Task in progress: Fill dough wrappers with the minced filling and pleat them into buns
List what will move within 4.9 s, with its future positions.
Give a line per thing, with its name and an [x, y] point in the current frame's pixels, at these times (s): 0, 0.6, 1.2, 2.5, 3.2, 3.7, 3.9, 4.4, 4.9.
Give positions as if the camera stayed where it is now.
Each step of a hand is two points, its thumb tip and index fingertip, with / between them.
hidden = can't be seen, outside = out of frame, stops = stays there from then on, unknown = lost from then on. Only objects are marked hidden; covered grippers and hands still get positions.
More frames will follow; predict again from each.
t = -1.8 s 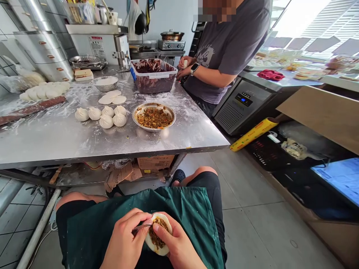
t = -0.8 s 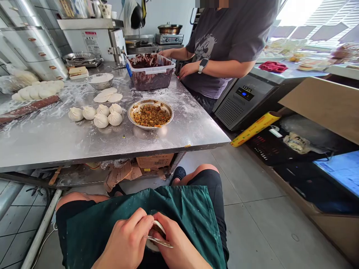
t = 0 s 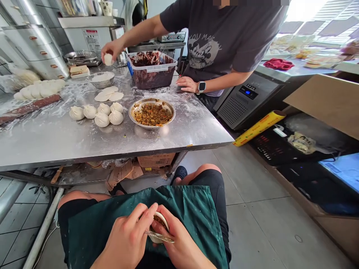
flat metal filling spatula: [160, 237] [163, 244] [160, 235] [162, 244] [163, 239] [163, 241] [162, 244] [165, 249] [166, 241]
right hand: [154, 217]/[151, 222] [153, 221]/[152, 228] [159, 216]/[151, 214] [158, 214]/[151, 216] [161, 212]/[150, 212] [156, 215]/[150, 215] [164, 199]/[154, 215] [161, 198]/[152, 215] [163, 197]/[151, 215]

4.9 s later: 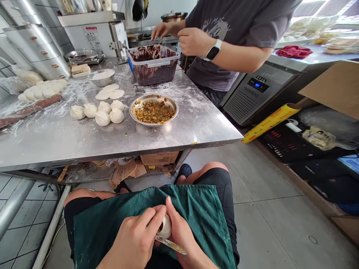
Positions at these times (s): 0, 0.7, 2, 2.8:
flat metal filling spatula: [170, 244] [167, 250] [157, 258] [148, 258]
left hand: [148, 228]/[164, 214] [149, 226]/[161, 217] [141, 236]/[159, 223] [142, 235]/[156, 225]
right hand: [167, 198]/[154, 216] [164, 199]/[153, 214] [160, 198]/[151, 218] [157, 199]/[147, 220]

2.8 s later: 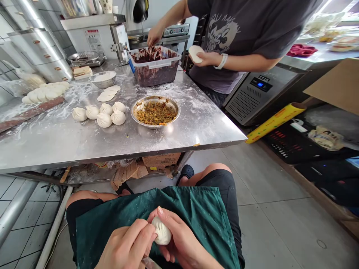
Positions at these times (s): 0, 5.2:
dough wrapper pleated into a bun: [162, 231] [92, 123]

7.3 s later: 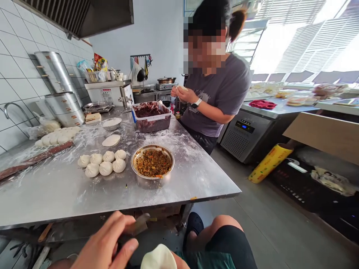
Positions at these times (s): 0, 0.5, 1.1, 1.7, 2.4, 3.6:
round dough wrapper: hidden hidden [182, 184] [178, 181] [181, 188] [189, 204]
flat metal filling spatula: [136, 226] [147, 149] [160, 160] [163, 168] [171, 174] hidden
left hand: [132, 238]/[136, 222] [140, 149]/[144, 151] [155, 158]/[161, 160] [155, 167]/[165, 167] [152, 185]/[166, 174] unknown

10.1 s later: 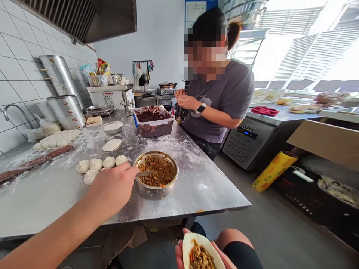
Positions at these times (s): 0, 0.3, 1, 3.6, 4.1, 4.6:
round dough wrapper: hidden hidden [178, 201] hidden hidden outside
flat metal filling spatula: [143, 173] [151, 170] [155, 180] hidden hidden outside
left hand: [131, 175]/[138, 175] [142, 166]/[144, 172] [149, 177]/[152, 180] unknown

